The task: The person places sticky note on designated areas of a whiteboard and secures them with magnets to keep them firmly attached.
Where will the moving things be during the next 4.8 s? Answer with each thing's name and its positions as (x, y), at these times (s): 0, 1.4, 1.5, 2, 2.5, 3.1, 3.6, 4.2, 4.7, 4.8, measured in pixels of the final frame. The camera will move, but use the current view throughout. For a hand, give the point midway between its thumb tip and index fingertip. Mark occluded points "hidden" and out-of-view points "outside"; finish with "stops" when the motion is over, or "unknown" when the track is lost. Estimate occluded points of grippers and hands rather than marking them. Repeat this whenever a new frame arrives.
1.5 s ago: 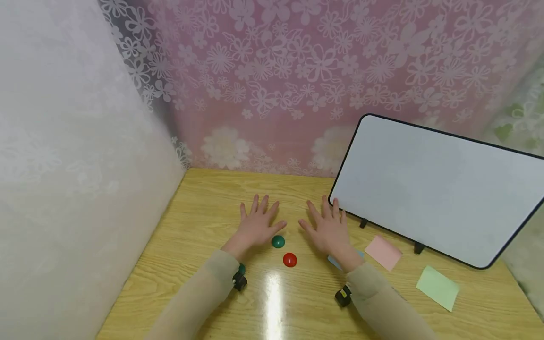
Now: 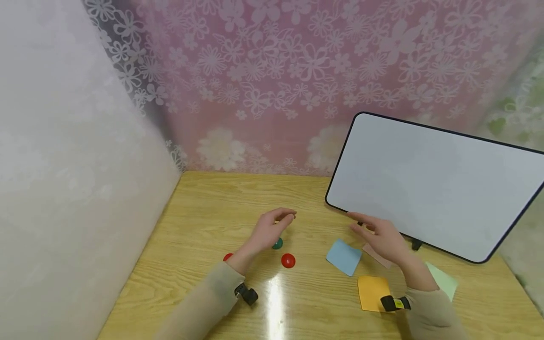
black-framed whiteboard: (429, 183) (429, 183) (429, 183) (429, 183) (429, 184) (420, 183) (404, 179) (364, 174) (344, 171) (340, 171)
left hand: (301, 213) (316, 204) (317, 205) (316, 203) (313, 203) (308, 202) (301, 201) (291, 188) (275, 185) (272, 186)
right hand: (356, 220) (502, 210) (511, 214) (512, 222) (518, 228) (507, 224) (484, 212) (438, 195) (416, 188) (412, 187)

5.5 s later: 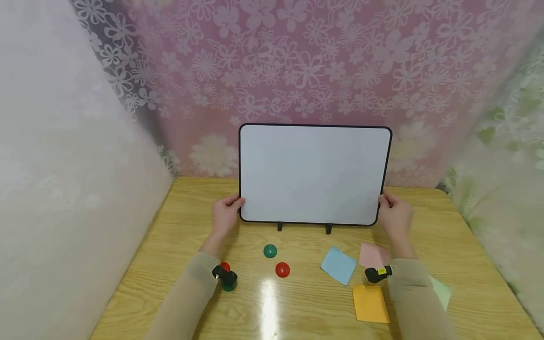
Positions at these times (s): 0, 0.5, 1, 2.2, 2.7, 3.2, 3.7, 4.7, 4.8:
black-framed whiteboard: (312, 175) (302, 175) stops
left hand: (249, 196) (238, 195) (237, 195) (232, 201) (236, 217) (245, 244) (247, 270) (243, 289) (242, 290)
right hand: (387, 192) (375, 193) (374, 193) (374, 196) (376, 208) (385, 226) (388, 241) (390, 251) (389, 251)

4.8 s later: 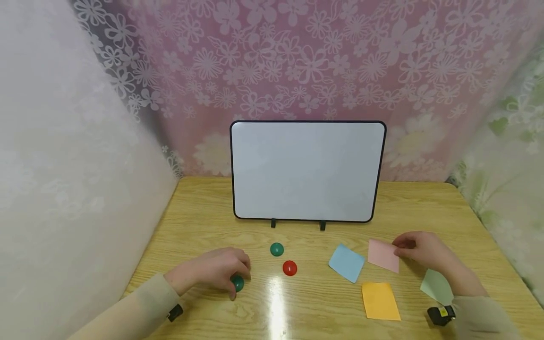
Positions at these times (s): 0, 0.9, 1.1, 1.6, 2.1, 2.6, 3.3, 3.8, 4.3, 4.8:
pink sticky note: (383, 255) (384, 254) (384, 254) (383, 254) (384, 254) (386, 253) (385, 249) (378, 244) (374, 241) (367, 239)
round green magnet: (237, 282) (238, 281) (238, 282) (240, 280) (239, 281) (243, 280) (248, 274) (248, 266) (248, 261) (250, 255)
left hand: (249, 289) (249, 289) (248, 289) (248, 287) (249, 286) (252, 285) (257, 276) (257, 269) (257, 263) (258, 258)
right hand: (398, 248) (399, 247) (399, 247) (398, 247) (399, 247) (400, 245) (401, 239) (395, 234) (391, 229) (383, 226)

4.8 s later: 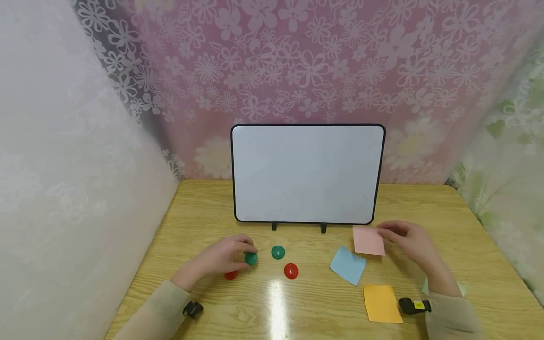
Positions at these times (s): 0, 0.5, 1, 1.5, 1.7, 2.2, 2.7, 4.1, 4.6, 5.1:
pink sticky note: (368, 241) (355, 237) (337, 231) (319, 226) (315, 224) (304, 220) (295, 214) (280, 191) (275, 181) (272, 173)
round green magnet: (251, 258) (252, 252) (253, 243) (252, 238) (251, 237) (250, 236) (249, 228) (249, 202) (254, 190) (258, 180)
left hand: (259, 261) (261, 254) (261, 244) (260, 240) (260, 239) (258, 237) (259, 230) (258, 203) (263, 190) (267, 179)
right hand: (383, 228) (369, 224) (350, 219) (334, 214) (330, 212) (319, 209) (311, 202) (296, 180) (294, 172) (289, 162)

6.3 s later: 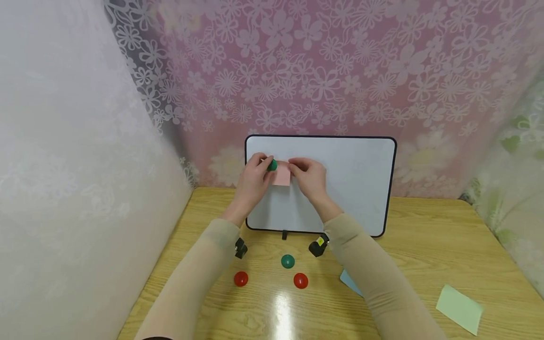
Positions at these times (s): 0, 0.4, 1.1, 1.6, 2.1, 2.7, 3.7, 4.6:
left hand: (280, 164) (282, 159) (282, 157) (282, 157) (282, 157) (283, 156) (284, 161) (294, 196)
right hand: (295, 163) (294, 159) (292, 157) (292, 158) (291, 158) (291, 158) (295, 162) (308, 184)

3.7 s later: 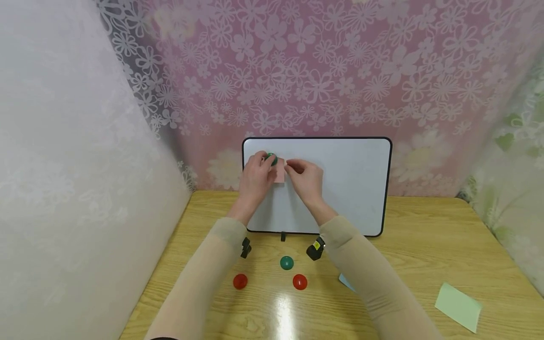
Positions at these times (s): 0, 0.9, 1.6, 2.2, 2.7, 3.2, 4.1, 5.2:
left hand: (281, 163) (291, 197) (289, 230) (280, 245) (271, 262) (260, 268) (253, 281) (253, 284)
right hand: (292, 164) (305, 185) (315, 213) (329, 229) (352, 238) (377, 240) (429, 253) (460, 288)

